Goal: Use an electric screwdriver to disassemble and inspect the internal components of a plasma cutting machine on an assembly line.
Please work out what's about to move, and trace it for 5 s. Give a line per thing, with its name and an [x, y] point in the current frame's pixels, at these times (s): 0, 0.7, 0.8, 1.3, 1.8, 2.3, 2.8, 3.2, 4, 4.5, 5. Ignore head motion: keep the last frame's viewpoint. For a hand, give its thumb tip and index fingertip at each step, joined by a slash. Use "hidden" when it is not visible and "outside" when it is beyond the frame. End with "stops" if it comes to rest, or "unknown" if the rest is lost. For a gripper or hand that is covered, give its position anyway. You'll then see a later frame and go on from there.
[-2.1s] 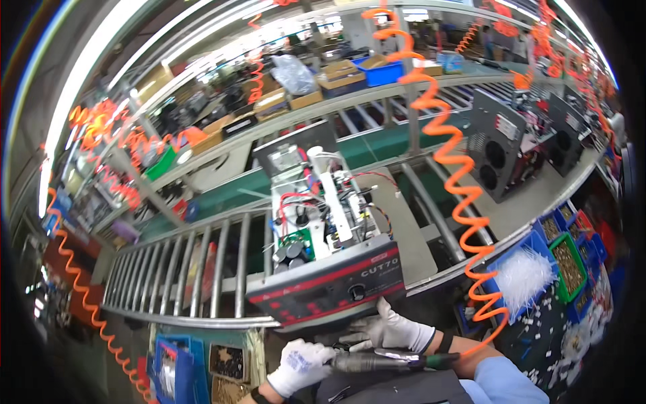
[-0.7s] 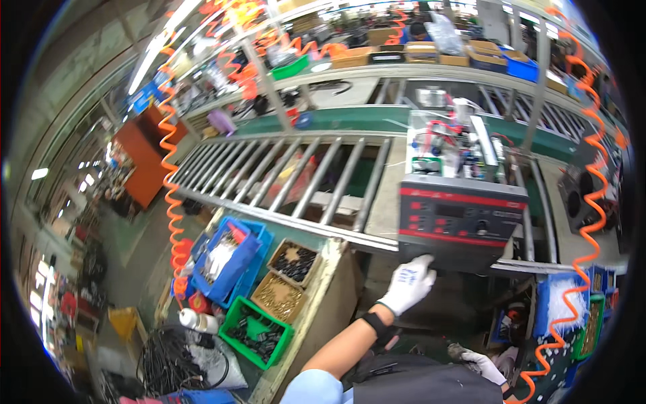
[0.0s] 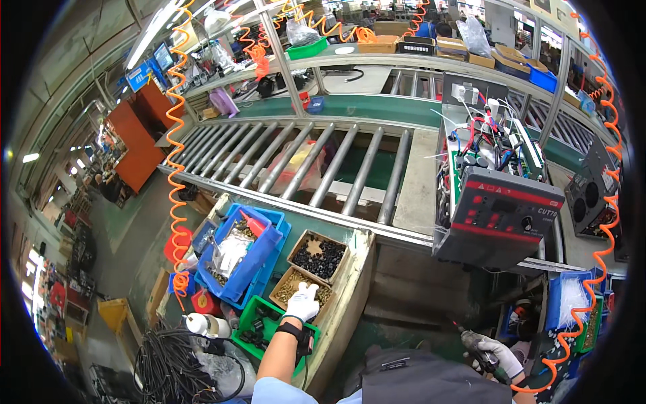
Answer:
power screwdriver with orange coiled hose: [478, 346] [465, 350] [462, 348] [460, 328] [440, 315] [432, 300] [470, 310] [482, 307] [480, 290] [478, 272] [475, 268]
left hand: [316, 303]/[316, 288] [313, 278]/[319, 276] [347, 282]/[352, 278] [427, 277]/[430, 280] [417, 275]/[417, 276] [416, 270]/[418, 269] [457, 271]/[458, 259] [473, 247]/[491, 243] [489, 229]/[503, 228] [489, 224]/[500, 213] [487, 224]/[497, 213]
right hand: [481, 345]/[471, 337] [469, 353]/[459, 341] [465, 356]/[461, 337] [458, 348]/[464, 316] [442, 329]/[441, 305] [434, 326]/[441, 299] [457, 325]/[483, 302] [466, 321]/[492, 301] [467, 303]/[481, 283] [467, 287]/[482, 270] [464, 279]/[476, 266]

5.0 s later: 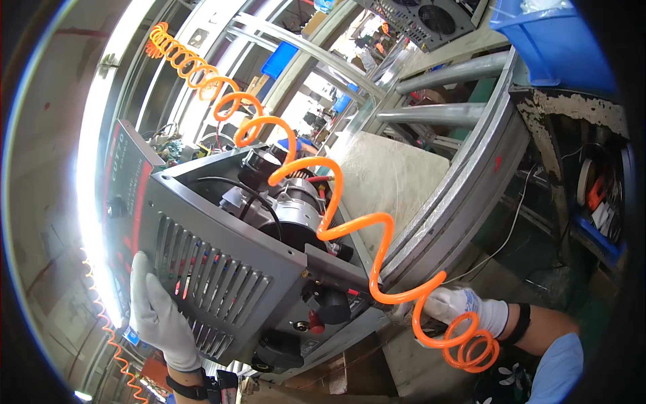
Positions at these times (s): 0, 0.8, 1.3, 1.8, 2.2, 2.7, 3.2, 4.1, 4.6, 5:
power screwdriver with orange coiled hose: [414, 310] [442, 323] [445, 378] outside outside outside [402, 363] [373, 352] [366, 356] [364, 365]
small brass screw: hidden hidden hidden hidden hidden hidden [305, 312] [274, 309] [262, 310] [266, 312]
left hand: [147, 280]/[136, 257] [164, 332]/[147, 301] [431, 374]/[437, 378] [380, 388]/[388, 382] [373, 395]/[385, 392] [379, 402]/[386, 400] outside unknown
right hand: [420, 340]/[403, 309] [434, 360]/[429, 326] outside/[480, 381] outside/[451, 401] outside outside [410, 389]/[405, 357] [388, 373]/[367, 345] [381, 379]/[364, 341] [375, 389]/[363, 348]

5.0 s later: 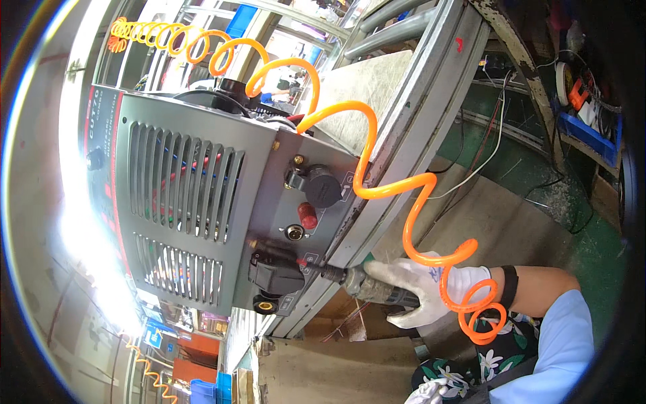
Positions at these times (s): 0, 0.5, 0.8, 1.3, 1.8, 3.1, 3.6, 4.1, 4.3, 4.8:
power screwdriver with orange coiled hose: [371, 287] [358, 275] [363, 275] [441, 358] [442, 352] [425, 370] [410, 381] [331, 332] [333, 337] [329, 327]
small brass screw: [252, 243] [244, 247] [258, 243] hidden hidden hidden hidden [282, 215] [282, 215] hidden
small brass screw: hidden hidden hidden hidden [364, 348] [344, 364] [335, 372] [245, 311] [246, 314] [253, 302]
right hand: [390, 317]/[365, 263] [380, 293]/[353, 258] [379, 303]/[355, 258] [452, 382]/[434, 344] [460, 375]/[433, 341] [449, 392]/[413, 353] [426, 398]/[397, 362] [341, 353]/[321, 317] [344, 356]/[323, 321] [338, 344]/[314, 313]

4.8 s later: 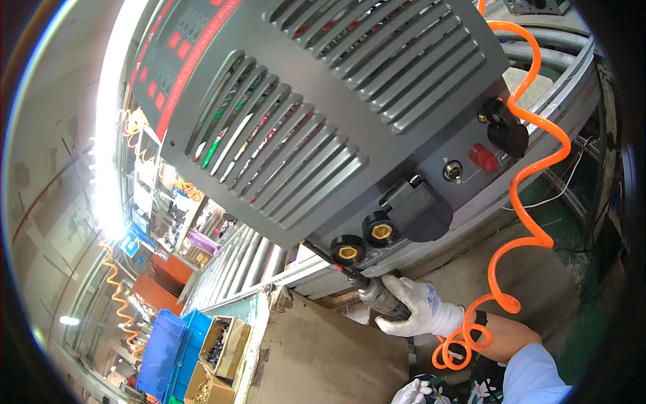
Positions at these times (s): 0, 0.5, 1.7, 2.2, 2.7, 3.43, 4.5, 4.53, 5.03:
power screwdriver with orange coiled hose: [384, 299] [386, 298] hidden hidden hidden hidden [125, 389] [119, 382] [139, 392]
left hand: [417, 380]/[426, 383] [419, 381]/[427, 382] [180, 365]/[184, 356] [270, 359]/[266, 353] [227, 295]/[239, 289] [213, 227]/[244, 245] [242, 170]/[269, 174] [243, 171]/[269, 174] [241, 183]/[264, 181]

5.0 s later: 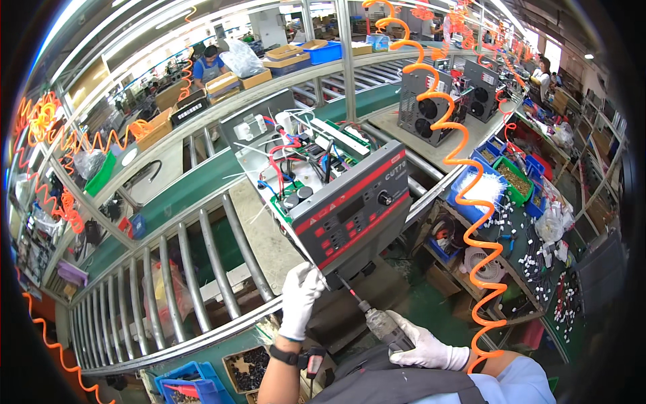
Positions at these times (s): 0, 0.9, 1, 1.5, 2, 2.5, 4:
power screwdriver with orange coiled hose: [388, 329] [418, 299] [410, 292] [412, 301] [413, 312] [459, 291] [447, 270]
left hand: [316, 272]/[312, 266] [264, 371]/[258, 370] [263, 363]/[256, 361] [255, 353]/[253, 353] [321, 292]/[328, 283] [384, 260]/[390, 262] [401, 223]/[404, 220]
right hand: [391, 359]/[390, 315] [424, 326]/[401, 294] [420, 313]/[399, 283] [399, 309]/[361, 281] [436, 337]/[408, 291] [475, 314]/[453, 273] [455, 293]/[445, 254]

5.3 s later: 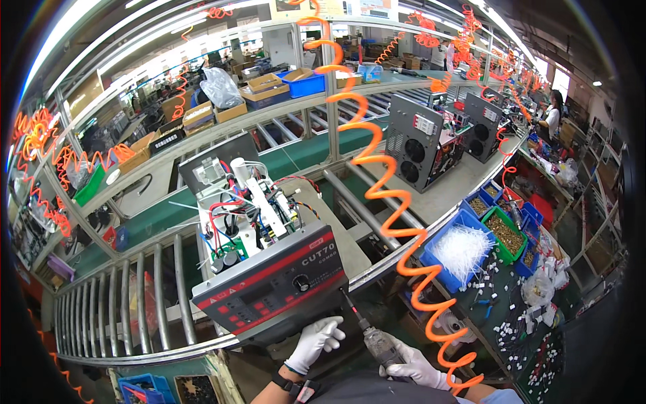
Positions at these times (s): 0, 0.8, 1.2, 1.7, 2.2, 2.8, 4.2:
power screwdriver with orange coiled hose: [383, 347] [394, 293] [402, 273] hidden hidden hidden hidden
gray and red CUT70 plasma cutter: [262, 258] [262, 258] [262, 258] [261, 243] [223, 238] [221, 243] [233, 253]
left hand: [335, 322]/[339, 319] [356, 347]/[340, 333] [260, 371]/[230, 363] [251, 331]/[226, 317] [199, 317]/[175, 308] [195, 335]/[168, 319] [243, 297]/[254, 302]
right hand: [388, 371]/[383, 335] [393, 280]/[391, 276] [394, 273]/[397, 265] [340, 308]/[344, 278] [319, 253]/[321, 243] [309, 169]/[304, 163] [255, 301]/[253, 293]

